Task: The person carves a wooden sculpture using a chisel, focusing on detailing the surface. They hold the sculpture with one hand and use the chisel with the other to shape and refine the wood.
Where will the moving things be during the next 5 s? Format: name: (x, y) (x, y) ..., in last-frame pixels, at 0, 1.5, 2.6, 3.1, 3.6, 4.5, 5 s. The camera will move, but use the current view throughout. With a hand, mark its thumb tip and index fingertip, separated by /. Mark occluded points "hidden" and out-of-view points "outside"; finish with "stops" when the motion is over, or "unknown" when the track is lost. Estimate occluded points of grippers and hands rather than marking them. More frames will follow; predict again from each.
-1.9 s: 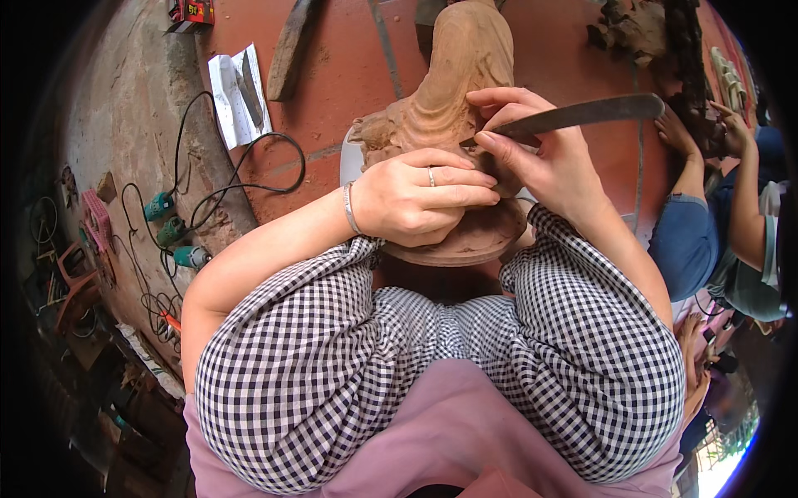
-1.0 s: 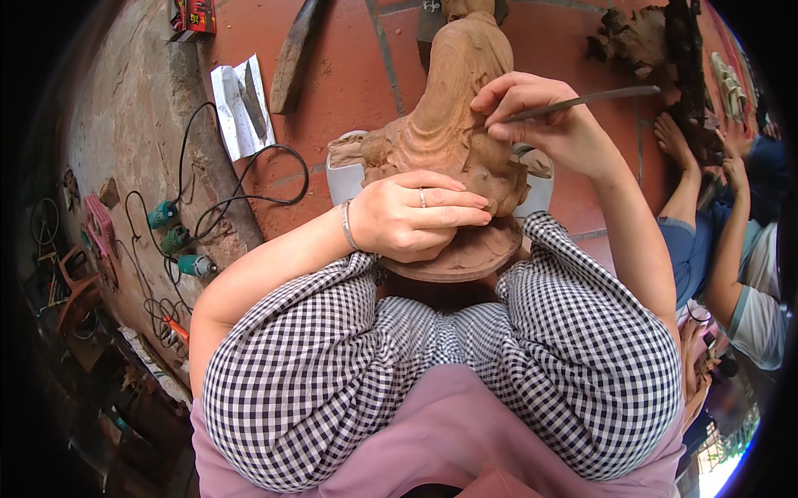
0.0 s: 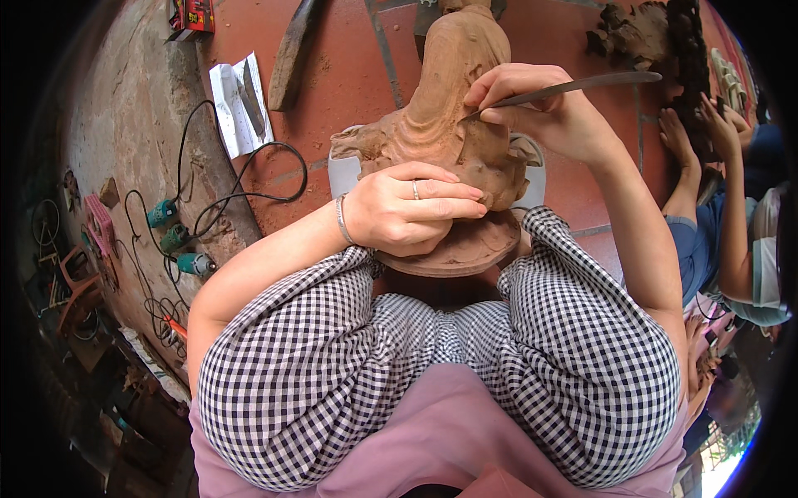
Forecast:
flat metal chisel: (560, 87) (558, 90) (566, 68) (573, 86) (572, 68) (563, 99) (571, 72)
left hand: (443, 219)/(441, 225) (444, 219)/(442, 223) (453, 170)/(415, 62) (454, 165)/(415, 59) (459, 171)/(417, 59) stops
right hand: (487, 123)/(489, 115) (483, 118)/(480, 114) (490, 92)/(497, 87) (487, 96)/(493, 83) (491, 85)/(496, 73) (483, 109)/(494, 96) (493, 86)/(498, 82)

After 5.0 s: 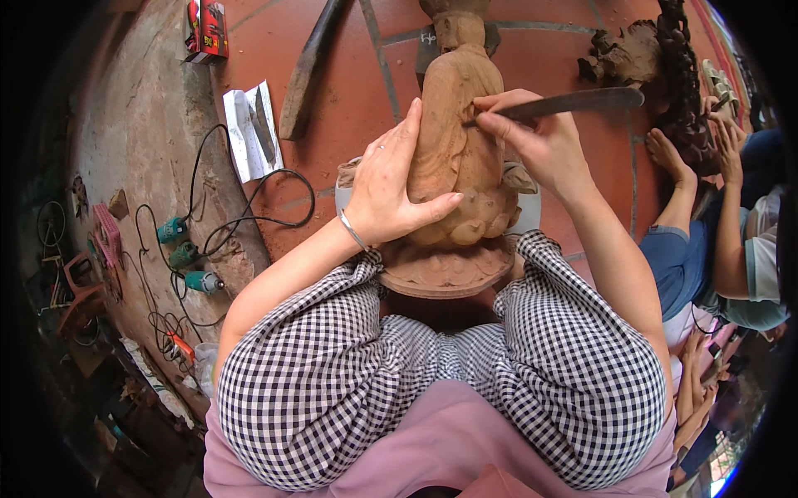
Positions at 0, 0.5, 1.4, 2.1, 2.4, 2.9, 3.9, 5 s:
flat metal chisel: (554, 105) (555, 96) (513, 48) (496, 51) (500, 57) (520, 56) (525, 60) (552, 82)
left hand: (455, 201)/(415, 99) (452, 201)/(415, 99) (427, 204)/(397, 103) (424, 198)/(398, 99) (422, 196)/(398, 102) (425, 198)/(399, 100) (423, 196)/(399, 100) (430, 192)/(401, 96)
right hand: (482, 123)/(488, 119) (492, 115)/(490, 109) (465, 107)/(460, 96) (463, 103)/(458, 96) (464, 107)/(456, 98) (469, 105)/(462, 98) (466, 102)/(460, 95) (485, 103)/(487, 99)

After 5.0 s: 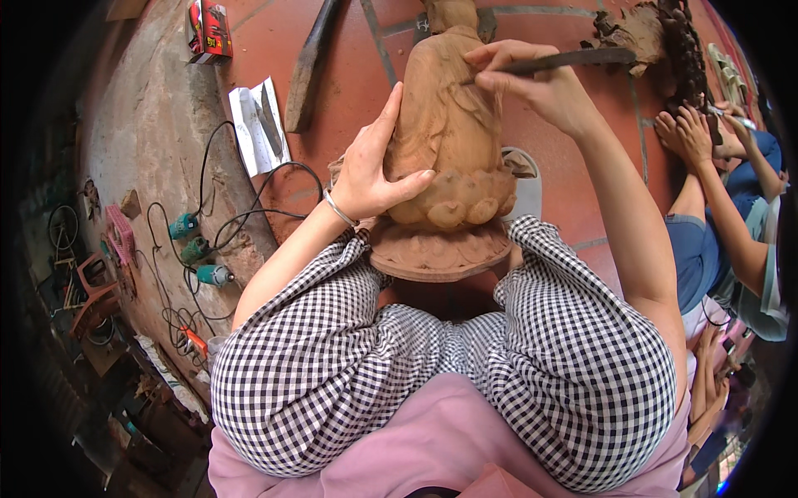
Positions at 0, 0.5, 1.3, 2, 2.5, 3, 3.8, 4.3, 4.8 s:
flat metal chisel: (549, 61) (545, 60) (529, 47) (529, 32) (538, 39) (532, 33) (536, 46) (540, 54) (540, 34)
right hand: (481, 85)/(484, 81) (473, 77)/(472, 69) (455, 77)/(469, 74) (465, 66)/(459, 51) (469, 69)/(468, 65) (467, 66)/(470, 66) (475, 67)/(486, 73) (464, 74)/(473, 74) (474, 55)/(483, 66)

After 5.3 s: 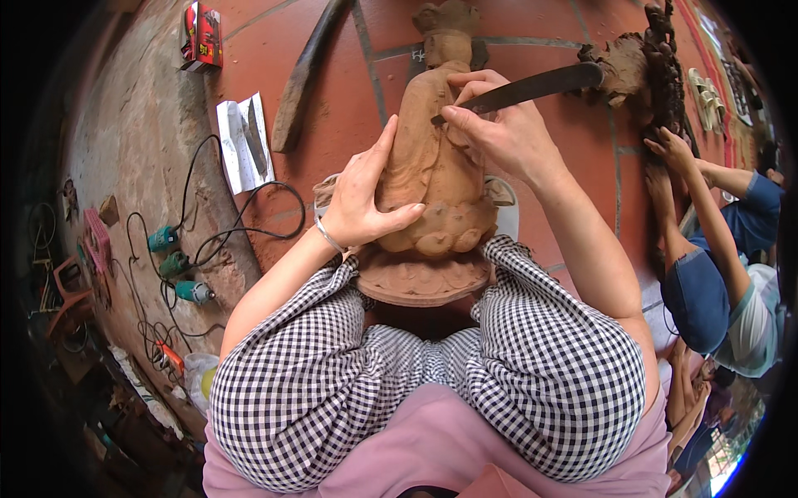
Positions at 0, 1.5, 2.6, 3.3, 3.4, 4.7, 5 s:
light wooden Buddha statue: (434, 164) (434, 164) (438, 162) (427, 160) (428, 160) (410, 161) (414, 150)
flat metal chisel: (517, 91) (524, 83) (566, 159) (548, 159) (547, 159) (524, 174) (500, 197)
left hand: (419, 211)/(393, 115) (415, 210)/(393, 114) (414, 206)/(390, 115) (385, 198)/(372, 118) (387, 199)/(373, 118) (352, 190)/(334, 126) (412, 251)/(436, 232)
right hand: (449, 110)/(463, 105) (461, 105)/(463, 102) (508, 146)/(511, 142) (497, 152)/(497, 147) (497, 153)/(496, 147) (462, 175)/(464, 165) (444, 174)/(447, 163)

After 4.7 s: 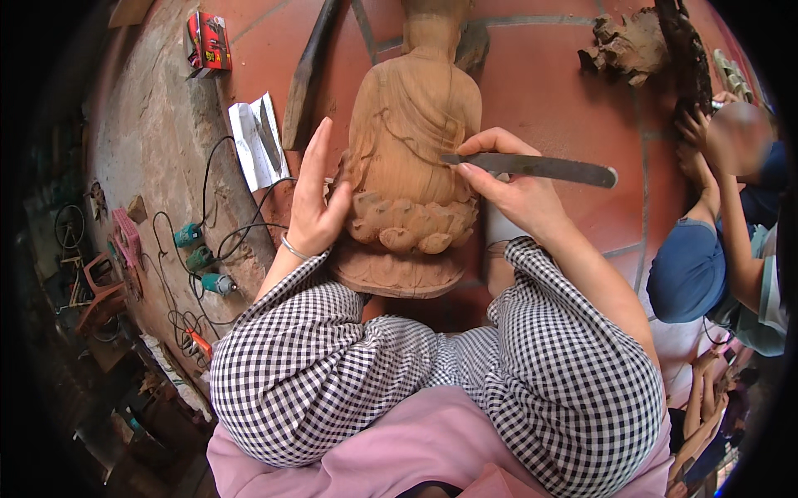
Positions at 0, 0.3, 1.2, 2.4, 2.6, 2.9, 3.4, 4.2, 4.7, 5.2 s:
light wooden Buddha statue: (411, 156) (413, 144) (410, 136) (415, 137) (414, 136) (417, 139) (414, 144) (409, 152) stops
flat metal chisel: (531, 166) (504, 192) (490, 177) (479, 179) (484, 185) (483, 186) (484, 184) (524, 185) (511, 183) (530, 181)
left hand: (353, 188)/(330, 126) (415, 248)/(438, 230) (415, 235)/(433, 222) stops
right hand: (463, 169)/(465, 158) (443, 168)/(445, 157) (440, 162)/(445, 152) (435, 166)/(439, 156) (437, 167)/(444, 157) (438, 167)/(443, 157) (438, 168)/(444, 158) (459, 164)/(462, 152) (448, 158)/(452, 150) (458, 162)/(461, 154)

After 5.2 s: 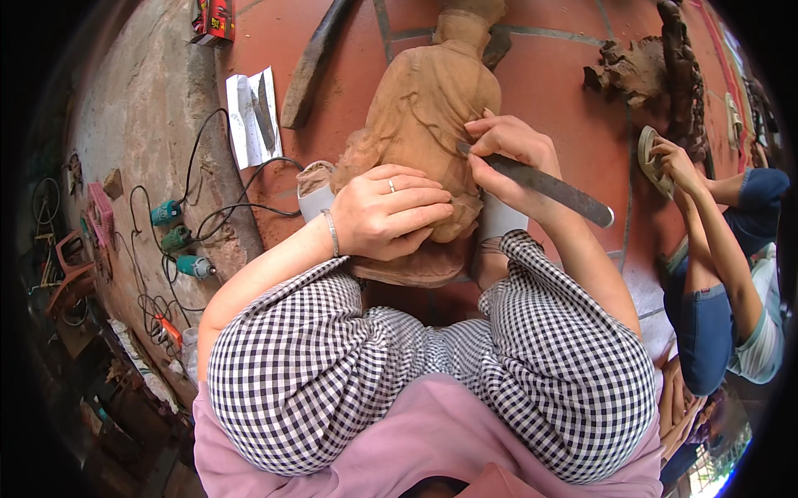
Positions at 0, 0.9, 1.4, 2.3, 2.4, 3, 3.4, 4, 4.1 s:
flat metal chisel: (539, 181) (534, 164) (542, 171) (534, 154) (526, 140) (529, 140) (523, 139) (547, 176) (535, 169)
left hand: (423, 220)/(445, 208) (423, 219)/(446, 206) (423, 220)/(446, 207) (450, 231)/(470, 211) stops
right hand: (473, 156)/(477, 148) (472, 141)/(479, 132) (474, 143)/(476, 132) (464, 117)/(471, 109) (461, 110)/(468, 103) (461, 111)/(469, 100) (459, 110)/(464, 99) (479, 147)/(484, 137) (473, 137)/(478, 126)

